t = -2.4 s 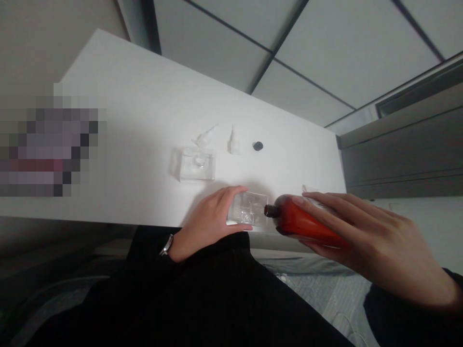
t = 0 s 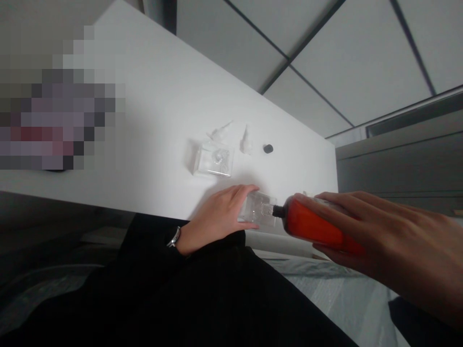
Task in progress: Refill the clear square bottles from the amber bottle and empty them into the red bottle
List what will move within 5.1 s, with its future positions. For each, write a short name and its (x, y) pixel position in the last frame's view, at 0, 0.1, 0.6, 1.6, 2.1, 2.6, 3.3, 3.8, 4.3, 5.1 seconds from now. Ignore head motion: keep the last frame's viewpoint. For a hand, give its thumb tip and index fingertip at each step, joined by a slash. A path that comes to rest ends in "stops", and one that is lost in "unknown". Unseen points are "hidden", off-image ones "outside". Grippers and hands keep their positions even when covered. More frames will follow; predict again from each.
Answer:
red-amber round bottle: (320, 224) (321, 224) (320, 223) (296, 217) (307, 218) (302, 216) (296, 193) (292, 188) (280, 170) (281, 172)
clear square bottle: (258, 209) (259, 210) (259, 209) (259, 208) (253, 206) (253, 202) (254, 189) (248, 162) (244, 162) (244, 162)
crumpled white tissue: (304, 194) (304, 194) (304, 194) (304, 194) (304, 194) (304, 194) (304, 194) (304, 194) (304, 194) (285, 201)
left hand: (256, 227)/(259, 191) (256, 227)/(258, 191) (256, 227)/(258, 191) (256, 227)/(258, 192) (255, 223)/(255, 188) (250, 218)/(251, 187) (250, 203)/(272, 172) (246, 174)/(265, 142) (211, 174)/(234, 130) (227, 155)/(227, 84)
right hand: (335, 233)/(301, 205) (335, 232)/(300, 203) (335, 238)/(300, 206) (286, 223)/(295, 225) (311, 223)/(298, 209) (299, 232)/(305, 195) (293, 205)/(307, 184) (292, 204)/(305, 184) (278, 188)/(290, 169) (270, 218)/(288, 196)

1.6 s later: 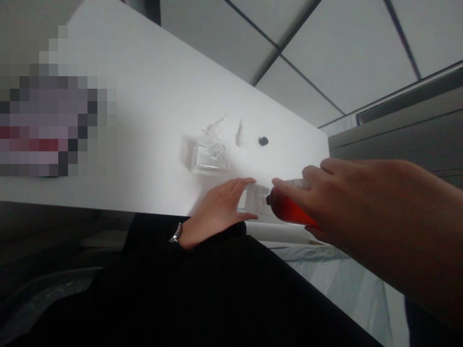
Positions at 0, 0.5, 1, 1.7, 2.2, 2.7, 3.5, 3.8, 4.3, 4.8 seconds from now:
red-amber round bottle: (293, 204) (308, 206) (307, 207) (299, 185) (295, 181) (283, 163) stops
clear square bottle: (258, 200) (252, 198) (251, 195) (251, 181) (244, 155) (240, 156) stops
clear square bottle: (211, 157) (211, 157) (211, 157) (211, 157) (212, 152) (212, 148) (209, 147) stops
crumpled white tissue: (300, 184) (300, 184) (300, 184) (300, 184) (300, 184) (300, 184) (283, 192) (234, 196) (251, 195) (319, 191)
left hand: (256, 218)/(256, 184) (255, 214)/(253, 180) (250, 210)/(249, 180) (249, 195)/(269, 164) (243, 167)/(260, 135) (208, 169)/(229, 124) (224, 150)/(219, 77) (187, 148)/(166, 104) (171, 144)/(152, 112) (176, 146)/(161, 119)
right hand: (284, 210)/(292, 212) (308, 209)/(295, 197) (297, 219)/(301, 184) (290, 194)/(303, 174) (289, 194)/(300, 173) (275, 179)/(286, 159) (269, 209)/(284, 186) (216, 229)/(228, 191) (235, 224)/(247, 192) (303, 187)/(314, 177)

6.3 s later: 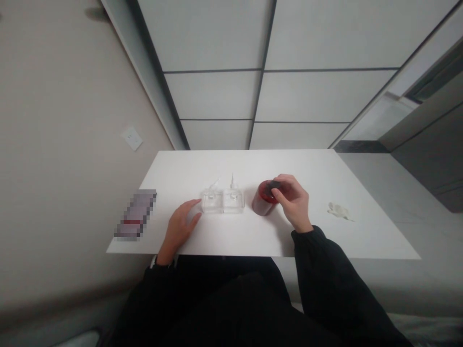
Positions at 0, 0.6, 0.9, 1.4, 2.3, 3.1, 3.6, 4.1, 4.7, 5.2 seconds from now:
white pump head with tube: (213, 186) (213, 186) (213, 186) (213, 186) (215, 183) (184, 181) (208, 187) (211, 191) stops
white pump head with tube: (234, 184) (234, 184) (234, 184) (234, 184) (234, 184) (234, 184) (234, 184) (234, 184) (233, 174) (233, 162)
left hand: (199, 213)/(198, 202) (199, 214)/(201, 207) (199, 213)/(200, 206) (199, 213)/(200, 206) (214, 182)/(207, 185) (189, 183)/(189, 175) (200, 187)/(217, 185) (210, 184)/(227, 167) (230, 186)/(237, 190) (238, 169)/(234, 164)
right hand: (273, 188)/(272, 182) (269, 192)/(274, 180) (268, 191)/(274, 180) (270, 189)/(267, 182) (287, 195)/(285, 192) (261, 210)/(266, 187) (261, 210)/(266, 189) (260, 211)/(264, 189) (261, 209)/(266, 184) (262, 208)/(267, 184)

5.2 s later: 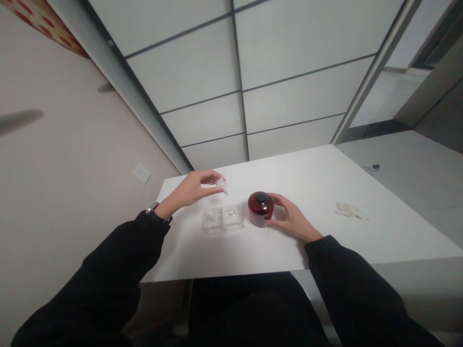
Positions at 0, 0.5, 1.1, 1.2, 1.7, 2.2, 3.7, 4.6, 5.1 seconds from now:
clear square bottle: (212, 221) (212, 221) (212, 221) (212, 221) (211, 223) (216, 221) (226, 214) stops
white pump head with tube: (221, 183) (227, 204) (229, 209) (230, 209) (238, 207) stops
crumpled white tissue: (349, 210) (349, 210) (349, 210) (349, 210) (349, 210) (349, 210) (320, 229) (248, 243) (300, 239)
left hand: (226, 190)/(224, 184) (230, 213)/(232, 192) (234, 215)/(232, 210) (236, 215)/(233, 210) (217, 230)/(203, 199) (226, 236)/(214, 202) (235, 223)/(228, 190) (235, 224)/(231, 195) (235, 222)/(232, 197)
right hand: (263, 220)/(264, 195) (264, 220)/(265, 195) (263, 220)/(264, 196) (263, 221)/(264, 196) (262, 224)/(264, 199) (283, 218)/(281, 198) (321, 240)/(315, 223) (250, 260)/(245, 245) (289, 253)/(299, 228)

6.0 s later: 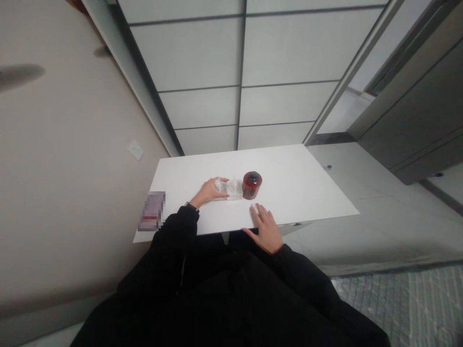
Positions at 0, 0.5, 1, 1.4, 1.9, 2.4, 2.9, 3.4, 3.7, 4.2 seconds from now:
crumpled white tissue: (255, 209) (212, 209) (265, 199) (305, 186) (253, 196) (248, 205) (273, 198) (268, 200) (265, 201) (208, 213)
right hand: (245, 227)/(251, 206) (208, 237)/(209, 211) (259, 222)/(263, 201) (293, 198)/(305, 186) (244, 226)/(252, 202) (248, 226)/(246, 211) (268, 216)/(270, 200) (212, 232)/(211, 215) (260, 215)/(262, 202) (203, 243)/(205, 218)

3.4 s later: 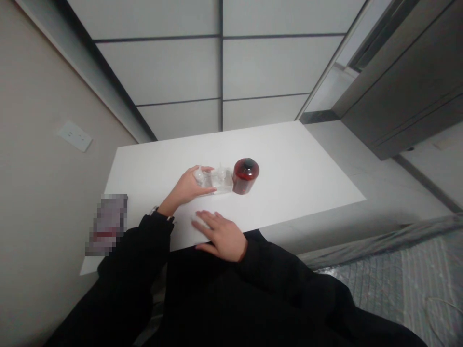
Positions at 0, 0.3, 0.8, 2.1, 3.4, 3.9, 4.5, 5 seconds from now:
crumpled white tissue: (267, 196) (263, 198) (187, 224) (210, 227) (310, 180) stops
right hand: (196, 246)/(194, 221) (256, 215)/(258, 197) (184, 263)/(185, 226) (206, 259)/(204, 228) (231, 247)/(230, 216) (259, 214)/(279, 189) (263, 210)/(278, 189) (263, 210)/(278, 189)

